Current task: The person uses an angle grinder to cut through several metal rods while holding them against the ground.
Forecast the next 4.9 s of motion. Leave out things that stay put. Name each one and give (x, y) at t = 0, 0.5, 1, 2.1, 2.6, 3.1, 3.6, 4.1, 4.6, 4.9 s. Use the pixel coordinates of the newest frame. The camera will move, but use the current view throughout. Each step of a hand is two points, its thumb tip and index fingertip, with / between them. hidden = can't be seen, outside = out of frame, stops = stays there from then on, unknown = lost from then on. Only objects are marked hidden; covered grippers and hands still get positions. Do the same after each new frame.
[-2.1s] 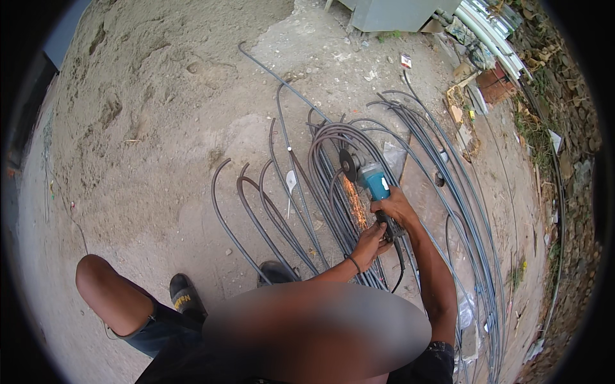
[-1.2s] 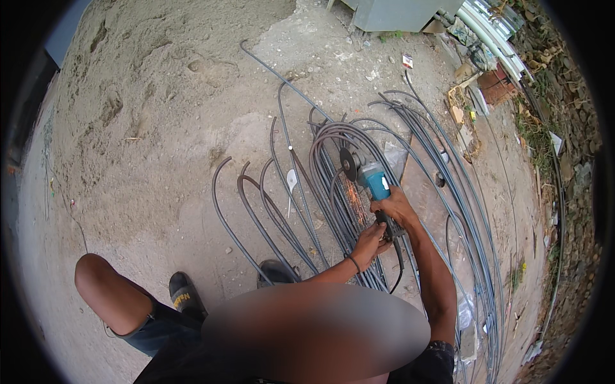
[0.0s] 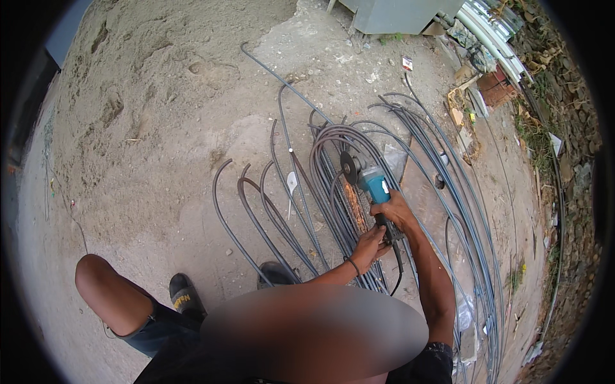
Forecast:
teal angle grinder: (377, 188) (377, 189) (376, 188) (416, 184) (407, 211) (392, 203) (367, 200) (357, 191) stops
hooked steel rod: (332, 194) (332, 194) (332, 194) (331, 189) (324, 193) (316, 195) (316, 198) stops
left hand: (382, 227)/(386, 227) (383, 228)/(386, 227) (382, 227)/(385, 226) (364, 240)/(361, 232) (344, 257)/(341, 250) (337, 264)/(335, 258) (338, 264)/(336, 258) (340, 263)/(339, 256) stops
right hand: (374, 212)/(378, 203) (374, 212)/(379, 203) (374, 213)/(378, 203) (408, 204)/(410, 196) (396, 231)/(400, 217) (387, 227)/(389, 215) (367, 225)/(372, 205) (356, 216)/(361, 203) stops

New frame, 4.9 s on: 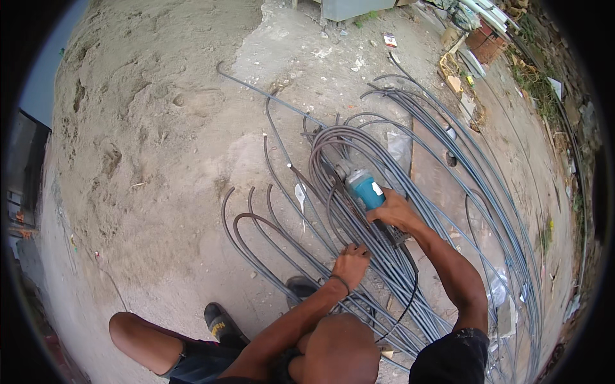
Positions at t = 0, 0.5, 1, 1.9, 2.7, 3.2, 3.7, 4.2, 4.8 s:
teal angle grinder: (366, 191) (369, 197) (370, 197) (370, 200) (372, 199) (372, 194) (366, 191) (367, 191) (397, 181)
hooked steel rod: (329, 209) (327, 211) (328, 211) (327, 212) (328, 212) (327, 210) (327, 210) (328, 210) (321, 219)
right hand: (369, 218)/(373, 198) (371, 223)/(378, 207) (373, 223)/(379, 211) (373, 226)/(379, 213) (374, 226)/(380, 211) (375, 221)/(379, 205) (370, 219)/(375, 201) (369, 219)/(372, 198) (392, 215)/(396, 198)

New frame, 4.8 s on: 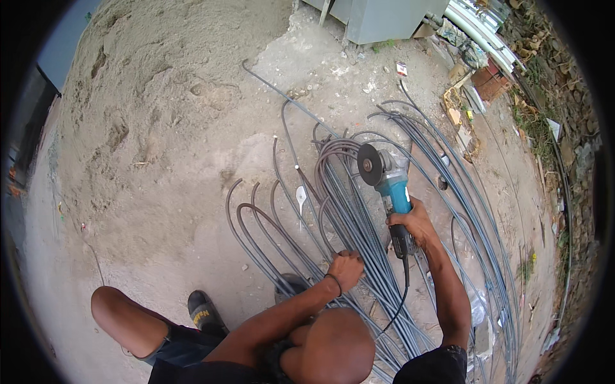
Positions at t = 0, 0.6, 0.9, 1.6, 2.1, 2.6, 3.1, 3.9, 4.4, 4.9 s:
teal angle grinder: (395, 193) (365, 173) (364, 162) (387, 165) (356, 163) stops
hooked steel rod: (320, 221) (301, 237) stops
left hand: (354, 273)/(352, 268) (369, 232)/(360, 226) (376, 205)/(367, 195) (386, 213)/(378, 198) (369, 207)/(361, 198) stops
right hand: (388, 222)/(392, 209) (364, 197)/(368, 187) (365, 185)/(368, 176) (385, 186)/(389, 178) (357, 184)/(361, 173) (358, 186)/(364, 176) (357, 187)/(363, 177) (360, 188)/(365, 180) (359, 189)/(363, 181) (356, 186)/(360, 178)

